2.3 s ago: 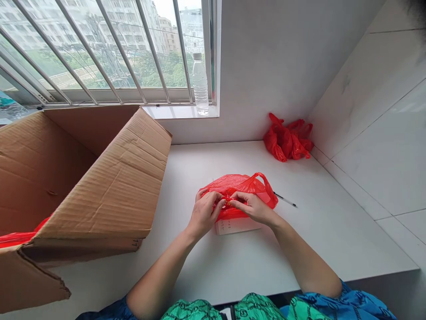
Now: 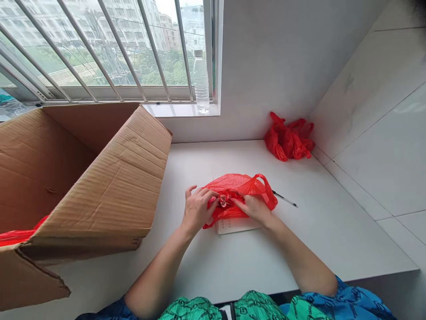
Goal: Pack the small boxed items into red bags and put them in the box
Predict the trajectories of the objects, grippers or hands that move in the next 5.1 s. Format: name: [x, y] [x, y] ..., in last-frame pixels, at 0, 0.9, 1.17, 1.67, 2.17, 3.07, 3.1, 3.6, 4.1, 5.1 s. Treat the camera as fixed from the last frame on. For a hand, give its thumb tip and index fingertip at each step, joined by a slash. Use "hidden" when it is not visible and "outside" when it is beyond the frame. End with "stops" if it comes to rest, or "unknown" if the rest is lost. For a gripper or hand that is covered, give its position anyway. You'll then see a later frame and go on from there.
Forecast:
left hand: [217, 197]/[219, 200] [221, 199]/[220, 205] [221, 198]/[220, 205] [220, 196]/[219, 204] [222, 200]/[219, 205] [210, 205]/[215, 190] [210, 205]/[215, 190] [214, 199]/[220, 189] [218, 202]/[223, 194] [195, 193]/[190, 193]
right hand: [231, 200]/[230, 196] [232, 196]/[230, 204] [232, 196]/[231, 203] [231, 197]/[230, 206] [231, 199]/[227, 202] [238, 191]/[234, 188] [239, 190]/[235, 187] [246, 185]/[241, 189] [246, 187]/[241, 191] [281, 151]/[276, 157]

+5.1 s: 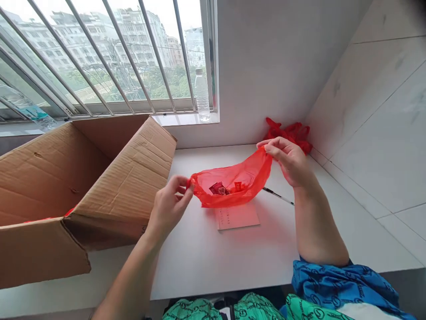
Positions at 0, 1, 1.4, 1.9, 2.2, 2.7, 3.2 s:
red plastic bag: [230, 185] [243, 190] [235, 196] [226, 197] [222, 198] [228, 206] [228, 213]
left hand: [194, 188]/[191, 188] [241, 169]/[231, 147] [219, 162]/[226, 158] [214, 165]/[217, 166] [203, 171]/[204, 166] [223, 195]/[229, 191] [222, 208]/[227, 191]
right hand: [266, 150]/[263, 155] [244, 152]/[232, 149] [239, 167]/[235, 167] [240, 180]/[244, 183] [270, 207]/[264, 205] [228, 201]/[230, 176] [226, 206]/[226, 192]

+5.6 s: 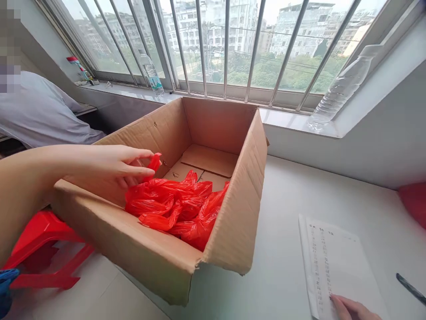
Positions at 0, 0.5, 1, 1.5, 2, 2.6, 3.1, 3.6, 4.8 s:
red plastic bag: [152, 196] [187, 203] stops
red plastic bag: outside outside outside [339, 257] [320, 246] [324, 274] [339, 266] [342, 267] [395, 288]

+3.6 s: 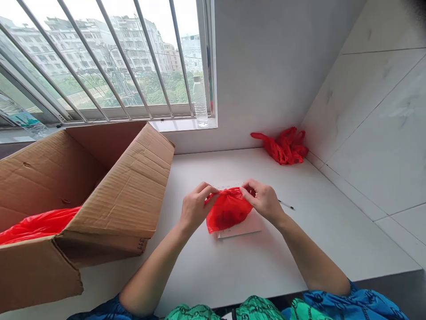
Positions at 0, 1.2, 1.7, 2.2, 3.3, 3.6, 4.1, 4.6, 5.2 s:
red plastic bag: [228, 210] [241, 203] [244, 206] [240, 215] [240, 211] [242, 211] [236, 210] [242, 212] [245, 210]
red packet with black character: hidden hidden hidden hidden [237, 204] [233, 206] [232, 212] hidden hidden
dark red packet with white emblem: hidden hidden hidden hidden hidden hidden hidden [235, 214] [234, 204]
left hand: [216, 194]/[218, 195] [226, 203]/[230, 199] [251, 237]/[237, 231] [219, 229]/[218, 223] [233, 211]/[226, 217] [232, 211]/[222, 218] [227, 221]/[223, 203] [224, 214]/[227, 205] [231, 204]/[233, 206]
right hand: [243, 189]/[245, 194] [264, 176]/[270, 162] [243, 207]/[245, 217] unknown

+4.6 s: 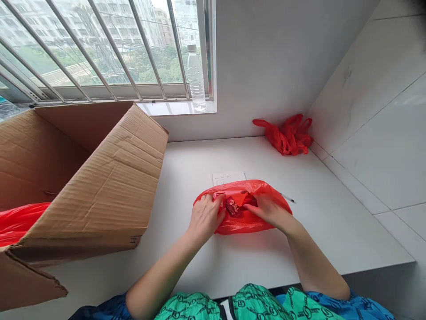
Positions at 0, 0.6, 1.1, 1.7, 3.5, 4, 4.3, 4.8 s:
dark red packet with white emblem: [232, 207] [232, 198] [231, 197] [235, 196] hidden [246, 191] hidden hidden
left hand: [222, 208]/[224, 198] [229, 198]/[231, 200] [227, 194]/[231, 195] [234, 202]/[235, 199] [228, 207]/[228, 198] [220, 210]/[223, 198] [215, 204]/[221, 208] [222, 208]/[217, 205]
right hand: [246, 204]/[244, 202] [248, 190]/[259, 200] [241, 192]/[238, 199] [239, 197]/[239, 204] unknown

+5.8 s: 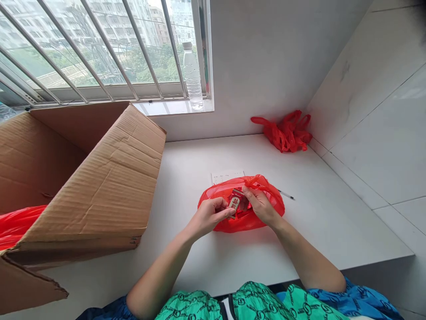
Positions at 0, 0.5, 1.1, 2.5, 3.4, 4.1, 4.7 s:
red plastic bag: [241, 206] [241, 205] [244, 206] [229, 196] [233, 192] [227, 194] [231, 196]
left hand: [236, 209]/[229, 216] [237, 217]/[219, 221] [223, 203]/[216, 213] [180, 131]/[187, 127] [219, 169]/[226, 161] [218, 168]/[224, 167] [217, 183]/[214, 173]
right hand: [244, 187]/[240, 206] [241, 189]/[247, 205] [242, 190]/[254, 205] [262, 153]/[250, 131] [237, 156]/[232, 173] [231, 173]/[240, 180] [247, 205]/[247, 175]

